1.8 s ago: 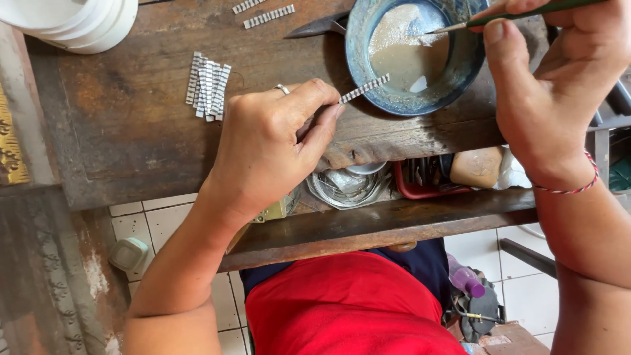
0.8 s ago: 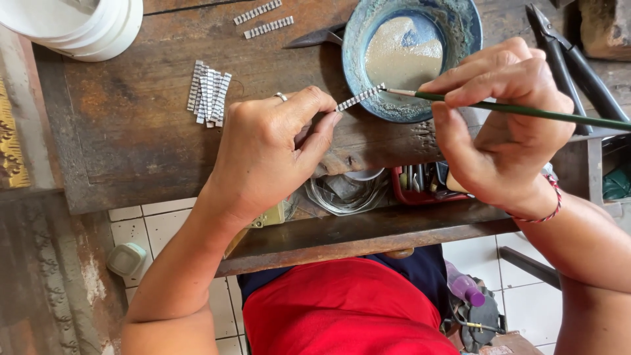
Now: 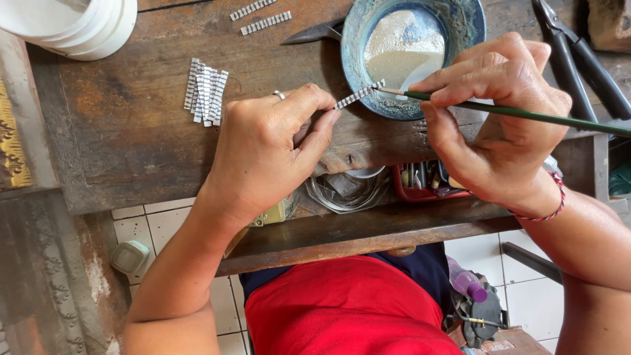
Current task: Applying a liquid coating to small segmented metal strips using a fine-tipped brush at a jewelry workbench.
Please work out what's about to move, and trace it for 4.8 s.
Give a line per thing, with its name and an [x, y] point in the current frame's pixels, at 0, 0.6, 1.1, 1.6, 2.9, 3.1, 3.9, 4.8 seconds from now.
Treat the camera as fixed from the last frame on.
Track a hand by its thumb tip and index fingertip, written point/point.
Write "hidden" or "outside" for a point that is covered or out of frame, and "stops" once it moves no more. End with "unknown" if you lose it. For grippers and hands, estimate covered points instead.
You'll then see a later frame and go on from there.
green fine-tipped brush: [505, 110] [504, 113] [505, 115] [504, 115] [503, 117] [503, 116] [508, 120] [509, 125]

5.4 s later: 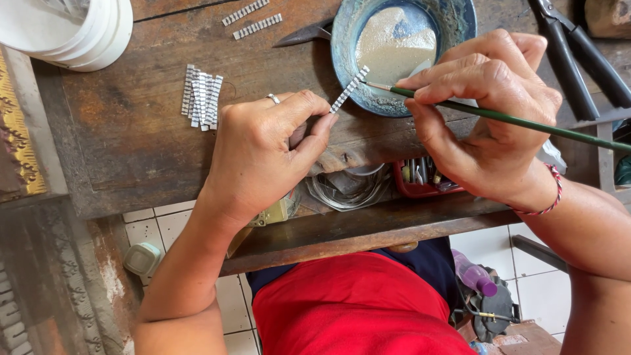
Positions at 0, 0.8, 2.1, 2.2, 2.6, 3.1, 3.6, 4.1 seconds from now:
green fine-tipped brush: [498, 116] [495, 117] [541, 8] [545, 6] [497, 90] [496, 123] stops
right hand: [413, 90]/[425, 101] [415, 90]/[426, 101] [479, 17]/[519, 7] [488, 14]/[534, 2] [442, 83]/[461, 83] [420, 91]/[428, 108] [418, 94]/[421, 110] [416, 94]/[422, 110]

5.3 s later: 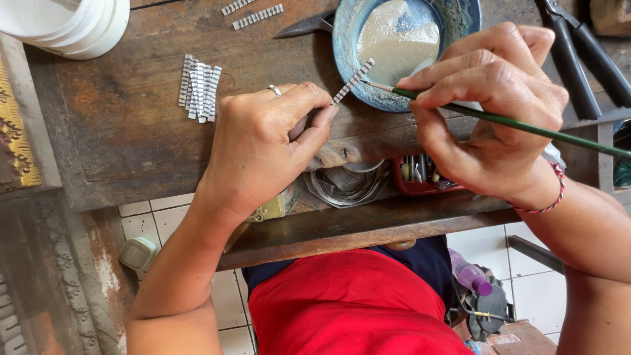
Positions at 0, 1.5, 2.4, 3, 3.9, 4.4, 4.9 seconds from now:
green fine-tipped brush: [496, 118] [521, 45] [495, 83] [495, 84] [500, 82] [497, 85] [511, 65]
segmented silver metal strip: [353, 81] [345, 93] stops
left hand: [322, 103]/[321, 117] [315, 88]/[314, 94] stops
right hand: [420, 89]/[426, 102] [464, 42]/[482, 45] [424, 85]/[447, 85] [423, 86]/[445, 88] [431, 86]/[456, 83] [425, 91]/[445, 86] [447, 64]/[478, 62]

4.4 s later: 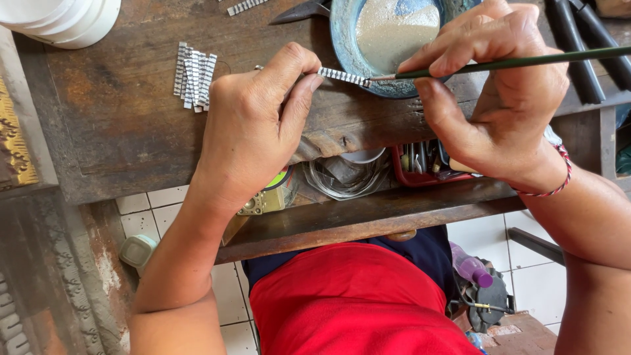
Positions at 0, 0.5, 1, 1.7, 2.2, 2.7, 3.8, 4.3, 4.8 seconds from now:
green fine-tipped brush: [500, 64] [514, 43] outside [519, 49] [502, 78] [499, 78] [499, 77] [498, 76] [515, 43]
right hand: [426, 73]/[446, 67] [447, 45]/[480, 41] outside [457, 51]/[491, 46] [423, 76]/[438, 86] [420, 75]/[436, 87] [424, 69]/[440, 75] [423, 70]/[441, 73] [454, 35]/[456, 37]

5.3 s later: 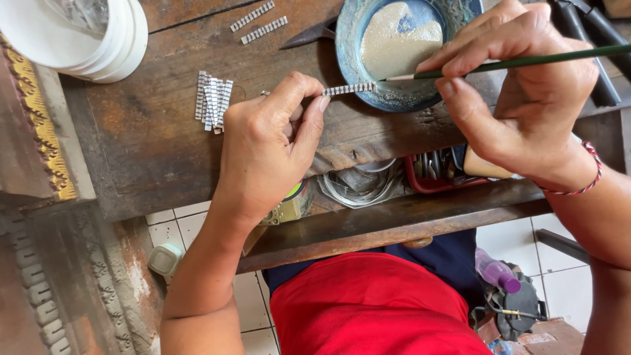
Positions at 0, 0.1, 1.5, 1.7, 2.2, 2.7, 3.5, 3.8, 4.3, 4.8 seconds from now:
green fine-tipped brush: [507, 64] [510, 65] [536, 6] [537, 22] [502, 83] [498, 82] [500, 86] stops
right hand: [446, 67]/[461, 70] [445, 67]/[459, 73] [479, 12]/[503, 6] [489, 25]/[508, 25] [442, 70]/[446, 83] stops

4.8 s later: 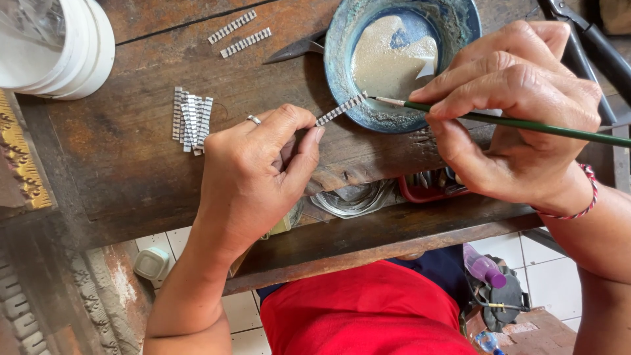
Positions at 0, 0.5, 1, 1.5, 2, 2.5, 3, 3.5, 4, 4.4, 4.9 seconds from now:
green fine-tipped brush: [501, 120] [501, 123] [545, 12] [535, 16] [531, 17] [511, 110] [552, 38] [550, 34] [537, 38] [536, 37] [500, 119]
left hand: [312, 127]/[311, 139] [314, 127]/[312, 136] [317, 129]/[318, 136] [324, 133]/[323, 140] [324, 134]/[323, 147] [320, 134]/[318, 147] [317, 132]/[316, 147] [321, 133]/[321, 148] [321, 133]/[322, 148] [322, 134]/[321, 150] [318, 136]/[315, 148]
right hand: [436, 96]/[441, 115] [441, 100]/[444, 114] [488, 24]/[518, 18] [478, 25]/[506, 24] [480, 23]/[506, 22] [447, 103]/[470, 102] [484, 37]/[515, 27] [481, 35]/[507, 33] [474, 39]/[495, 39] [473, 38]/[500, 38] [440, 111]/[454, 112]

